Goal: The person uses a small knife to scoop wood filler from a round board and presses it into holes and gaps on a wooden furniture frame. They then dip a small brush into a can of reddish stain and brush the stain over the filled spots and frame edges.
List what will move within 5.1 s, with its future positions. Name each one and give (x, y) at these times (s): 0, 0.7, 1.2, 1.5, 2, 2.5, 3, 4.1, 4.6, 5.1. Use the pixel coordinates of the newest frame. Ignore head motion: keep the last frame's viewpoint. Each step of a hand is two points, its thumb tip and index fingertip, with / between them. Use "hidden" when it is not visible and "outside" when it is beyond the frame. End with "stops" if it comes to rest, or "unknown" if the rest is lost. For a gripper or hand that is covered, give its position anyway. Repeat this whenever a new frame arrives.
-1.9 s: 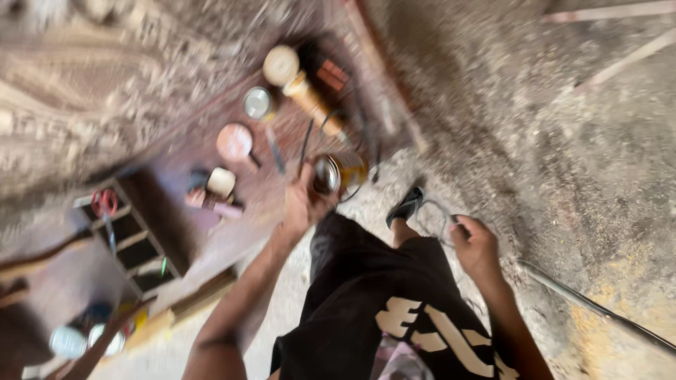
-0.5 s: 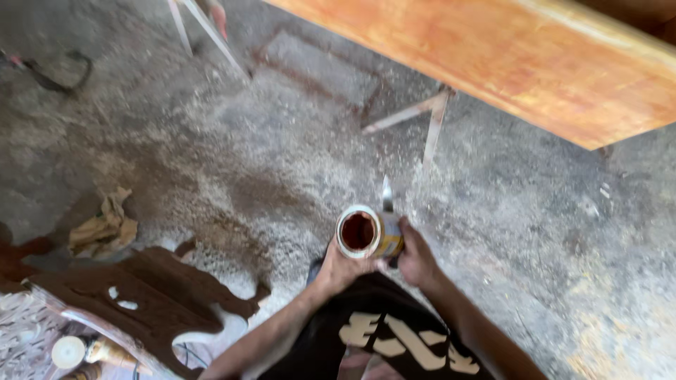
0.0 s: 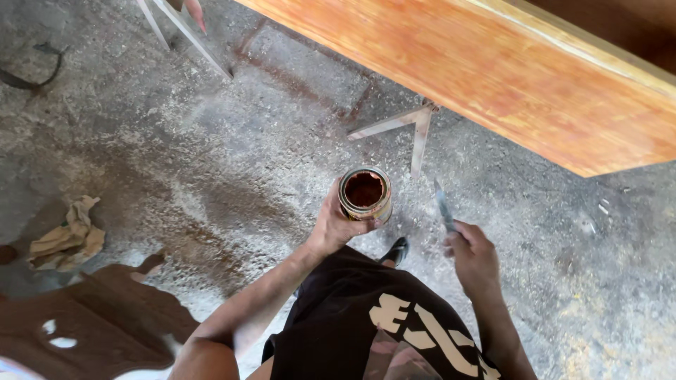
open yellow tin can: (365, 196) (463, 163) (531, 159) (631, 175) outside outside outside outside outside outside
small dark-handled knife: (446, 211) (531, 151) (624, 169) outside outside outside outside outside outside outside
left hand: (381, 224)/(363, 180) (465, 186)/(448, 144) (524, 177)/(530, 133) (623, 191)/(632, 148) outside outside outside outside outside outside
right hand: (453, 234)/(450, 221) (548, 154)/(548, 146) (563, 168)/(562, 148) outside outside outside outside outside outside outside

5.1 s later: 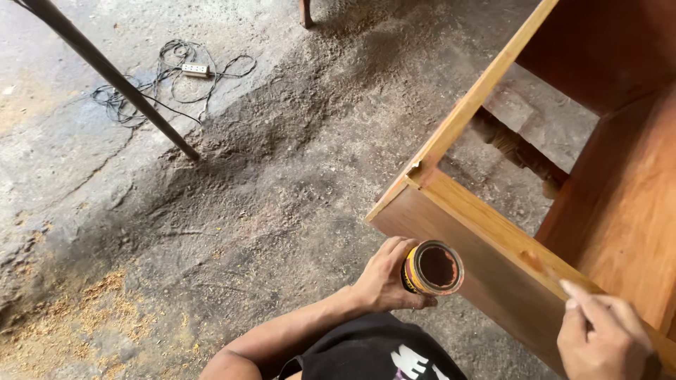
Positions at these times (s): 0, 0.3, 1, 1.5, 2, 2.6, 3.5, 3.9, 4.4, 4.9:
open yellow tin can: (432, 268) (443, 272) (431, 281) (431, 283) (430, 282) (435, 283) (432, 282) (431, 283) (448, 291) (498, 362)
small dark-handled knife: (557, 279) (568, 274) (583, 313) (584, 315) (550, 297) (563, 315) (581, 304) (634, 354) outside outside
left hand: (429, 305)/(425, 245) (440, 309)/(435, 246) (428, 316)/(427, 259) (428, 315)/(428, 258) (429, 314)/(428, 258) (433, 316)/(433, 261) (431, 317)/(430, 261) (431, 316)/(430, 262) (447, 323)/(449, 272) outside/(492, 347)
right hand: (570, 302)/(565, 286) (584, 291)/(579, 272) (587, 331)/(579, 309) (591, 335)/(582, 312) (568, 329)/(562, 306) (576, 332)/(569, 315) (589, 327)/(583, 312) (580, 321)/(577, 301) outside outside

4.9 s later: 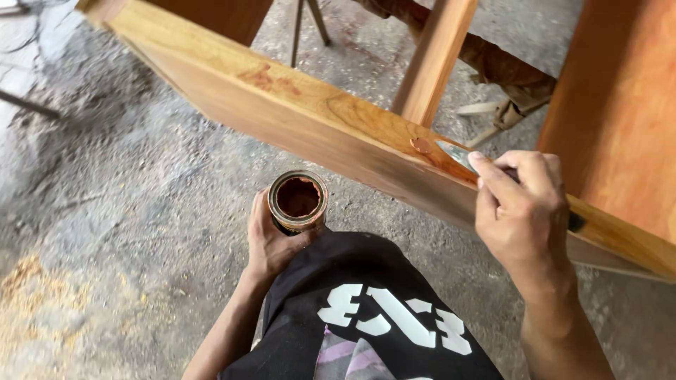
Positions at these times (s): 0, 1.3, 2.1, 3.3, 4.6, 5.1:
open yellow tin can: (298, 202) (274, 232) (259, 231) (297, 215) (302, 218) (345, 226)
small dark-handled knife: (472, 163) (455, 153) (432, 196) (421, 164) (461, 207) (562, 229)
left hand: (319, 227)/(290, 189) (286, 263)/(258, 215) (277, 259)/(255, 220) (312, 243)/(292, 202) (316, 248)/(298, 204) (356, 257)/(337, 211)
right hand: (476, 174)/(462, 152) (448, 171)/(442, 162) (435, 198)/(426, 178) (437, 173)/(428, 158) (477, 223)/(471, 203) (575, 255)/(572, 237)

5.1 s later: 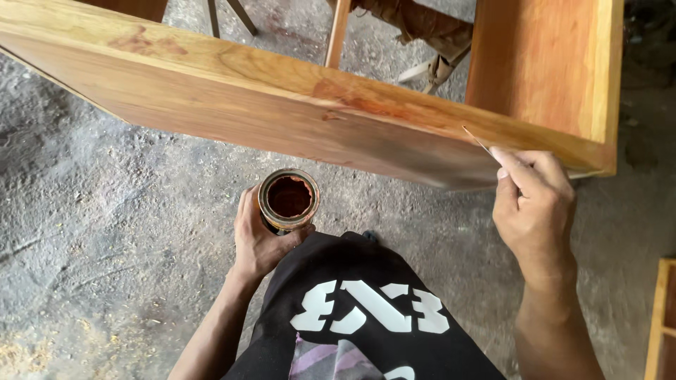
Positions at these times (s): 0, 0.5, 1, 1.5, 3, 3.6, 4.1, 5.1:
open yellow tin can: (288, 199) (361, 210) (370, 202) (372, 199) (410, 203) (517, 217) (521, 232) (515, 227)
small dark-handled knife: (487, 149) (516, 129) (489, 134) (490, 133) (564, 165) (552, 209) (625, 165) (596, 129)
left hand: (308, 229)/(277, 185) (390, 228)/(350, 198) (393, 226)/(357, 189) (389, 227)/(359, 183) (419, 231)/(402, 186) (515, 242)/(501, 193) (536, 253)/(506, 220) (532, 243)/(502, 219)
right hand: (503, 171)/(497, 153) (530, 141)/(516, 124) (515, 147)/(500, 130) (513, 151)/(500, 133) (567, 192)/(563, 171) (572, 221)/(562, 204) (637, 171)/(637, 164) (607, 137)/(597, 131)

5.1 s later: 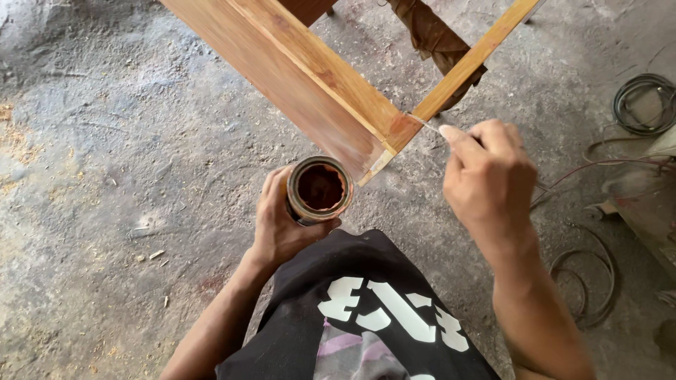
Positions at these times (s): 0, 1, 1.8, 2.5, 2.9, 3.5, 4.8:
open yellow tin can: (319, 190) (502, 124) (528, 82) (532, 78) (561, 48) (611, 1) outside
small dark-handled knife: (435, 129) outside outside outside outside outside outside
left hand: (334, 222)/(305, 170) (510, 152)/(496, 102) (541, 110)/(512, 68) (543, 108)/(517, 68) (572, 75)/(553, 33) (628, 24)/outside outside
right hand: (446, 146)/(435, 131) (604, 19)/outside outside outside outside outside outside

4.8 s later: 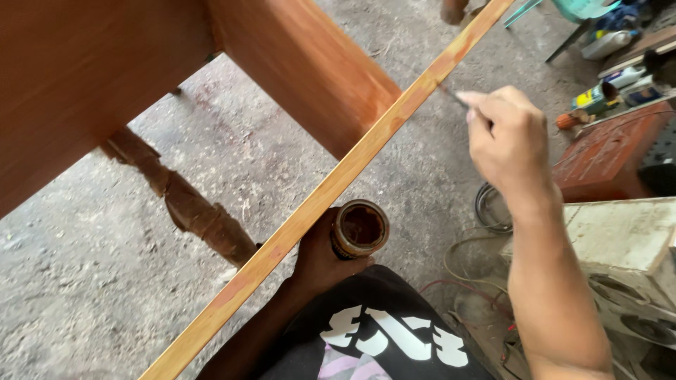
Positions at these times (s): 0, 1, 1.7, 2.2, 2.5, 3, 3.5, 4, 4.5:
open yellow tin can: (359, 229) (443, 136) (487, 85) (502, 59) (499, 66) (505, 62) stops
small dark-handled knife: (458, 99) (562, 21) outside outside outside outside outside outside outside
left hand: (370, 262)/(353, 215) (456, 162)/(433, 122) (497, 109)/(479, 75) (515, 85)/(490, 49) (510, 92)/(488, 56) (515, 87)/(497, 54) stops
right hand: (466, 112)/(453, 95) (569, 40)/(571, 20) outside outside outside outside outside outside outside

